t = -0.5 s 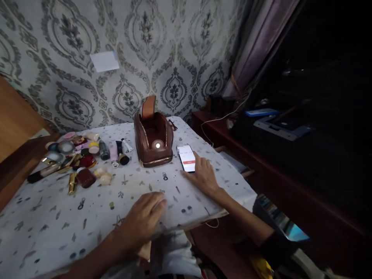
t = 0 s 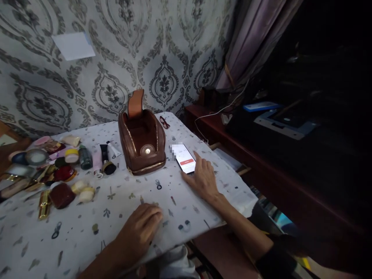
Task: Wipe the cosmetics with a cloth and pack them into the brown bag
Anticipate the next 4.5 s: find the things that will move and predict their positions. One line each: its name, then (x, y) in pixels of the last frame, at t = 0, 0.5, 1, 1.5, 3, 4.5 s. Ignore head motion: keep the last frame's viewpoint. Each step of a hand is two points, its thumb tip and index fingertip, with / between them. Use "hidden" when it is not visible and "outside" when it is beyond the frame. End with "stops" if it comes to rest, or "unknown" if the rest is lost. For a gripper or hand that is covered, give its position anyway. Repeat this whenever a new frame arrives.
left hand: (156, 223)/(166, 219) (153, 228)/(162, 227) (133, 235)/(141, 232) (40, 186)/(52, 183) (37, 174)/(44, 170) (69, 177)/(67, 168)
right hand: (185, 171)/(194, 152) (187, 168)/(197, 153) (173, 169)/(173, 164) (115, 142)/(120, 126) unknown

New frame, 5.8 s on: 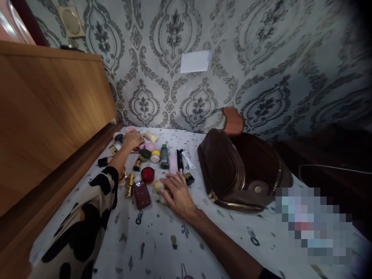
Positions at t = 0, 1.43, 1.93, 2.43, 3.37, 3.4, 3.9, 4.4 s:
red jar with rose-gold lid: hidden (181, 202) (182, 199) (183, 196) (187, 205) (187, 206) (171, 203) (174, 195)
white cloth: hidden hidden (133, 148) (148, 166) (189, 207) (189, 207) (175, 196) (153, 202)
left hand: (143, 140)/(140, 138) (133, 148)/(131, 150) (130, 135)/(132, 136) (144, 149)/(141, 154) (192, 215)/(198, 204) (191, 213)/(197, 203) (180, 193)/(175, 199) (139, 161)/(146, 183)
right hand: (162, 189)/(159, 183) (170, 210)/(178, 191) (173, 211)/(179, 191) (175, 209)/(182, 191) (176, 218)/(177, 207) (177, 218)/(177, 207) (180, 219)/(176, 202) (188, 199)/(176, 197)

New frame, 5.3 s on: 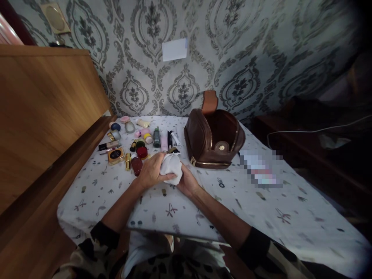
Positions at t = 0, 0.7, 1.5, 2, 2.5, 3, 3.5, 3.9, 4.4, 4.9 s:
red jar with rose-gold lid: hidden (176, 157) (176, 160) (172, 157) (169, 165) (166, 174) (164, 171) (175, 162) (169, 169) (166, 163)
white cloth: (171, 167) (167, 162) (171, 172) (167, 168) (169, 164) (165, 163) (162, 157) (166, 159) (164, 161) (161, 156)
left hand: (176, 173)/(168, 157) (168, 161)/(160, 162) (176, 177)/(172, 155) (166, 162)/(167, 157) (166, 159)/(171, 153) (168, 160)/(167, 163) (163, 155)/(163, 161) (172, 169)/(171, 153) (167, 163)/(169, 160) (163, 155)/(167, 153)
right hand: (175, 159)/(169, 160) (175, 161)/(174, 154) (177, 155)/(170, 158) (178, 158)/(167, 159) unknown

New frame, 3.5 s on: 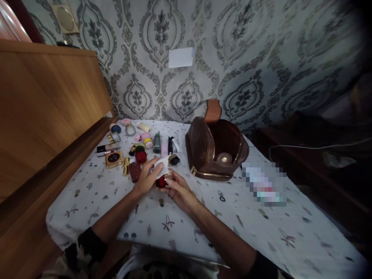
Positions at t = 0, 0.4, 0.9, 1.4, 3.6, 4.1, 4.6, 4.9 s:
red jar with rose-gold lid: (163, 181) (175, 171) (169, 179) (165, 172) hidden hidden hidden hidden
white cloth: (162, 165) (166, 167) (164, 170) (161, 164) hidden hidden (162, 163) (131, 133)
left hand: (163, 163)/(162, 169) (171, 179)/(171, 162) (166, 172)/(169, 169) (163, 164)/(168, 161) (169, 183)/(176, 178) (169, 185)/(174, 180) (162, 167)/(162, 168) (132, 136)/(134, 135)
right hand: (166, 180)/(166, 178) (177, 169)/(168, 172) (171, 172)/(165, 174) (168, 176)/(170, 168) unknown

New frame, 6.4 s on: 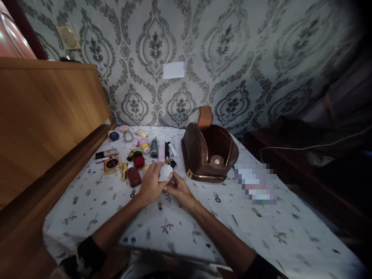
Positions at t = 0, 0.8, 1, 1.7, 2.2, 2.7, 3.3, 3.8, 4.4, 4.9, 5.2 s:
white cloth: (166, 172) (162, 170) (159, 168) (161, 169) (158, 179) (162, 173) (164, 173) (163, 176) (166, 172) (164, 168) (159, 173)
frosted jar with gold lid: hidden (159, 192) (160, 185) (165, 178) (167, 184) (168, 181) (167, 180) (173, 179) (173, 178) (174, 170) (168, 174)
left hand: (167, 175)/(167, 166) (159, 168)/(168, 166) (151, 162)/(168, 168) (163, 172)/(165, 169) (163, 176)/(167, 174) (164, 177)/(169, 170) (169, 185)/(167, 162) (164, 182)/(170, 169) (167, 183)/(173, 170) (170, 185)/(167, 163) (168, 181)/(164, 162)
right hand: (161, 188)/(163, 173) (166, 194)/(157, 183) (167, 186)/(160, 175) (161, 185)/(166, 173) (158, 192)/(163, 177) (166, 184)/(163, 174) (173, 174)/(163, 172) (169, 179)/(168, 173) (173, 175)/(171, 172) (178, 171)/(174, 170) (171, 178)/(169, 171)

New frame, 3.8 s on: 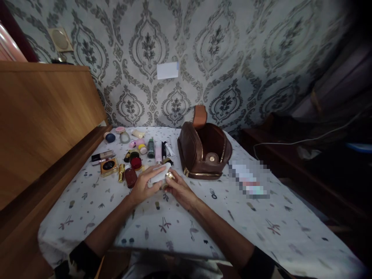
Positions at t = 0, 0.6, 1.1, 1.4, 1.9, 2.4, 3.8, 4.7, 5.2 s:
white cloth: (159, 175) (162, 171) (160, 168) (155, 173) (154, 191) (157, 183) (158, 184) (127, 134) (123, 130)
frosted jar with gold lid: (169, 177) (169, 177) (170, 169) (164, 173) (165, 178) (194, 154) hidden hidden hidden
left hand: (160, 181)/(166, 168) (164, 182)/(169, 169) (166, 184)/(163, 162) (164, 180)/(160, 162) (158, 170)/(163, 169) (160, 169)/(159, 170) (162, 172)/(162, 179) (130, 133)/(121, 132) (131, 130)/(127, 132)
right hand: (166, 178)/(164, 173) (169, 174)/(168, 171) (174, 169)/(170, 169) (167, 177)/(165, 170) (160, 188)/(163, 169) (190, 160)/(201, 144) unknown

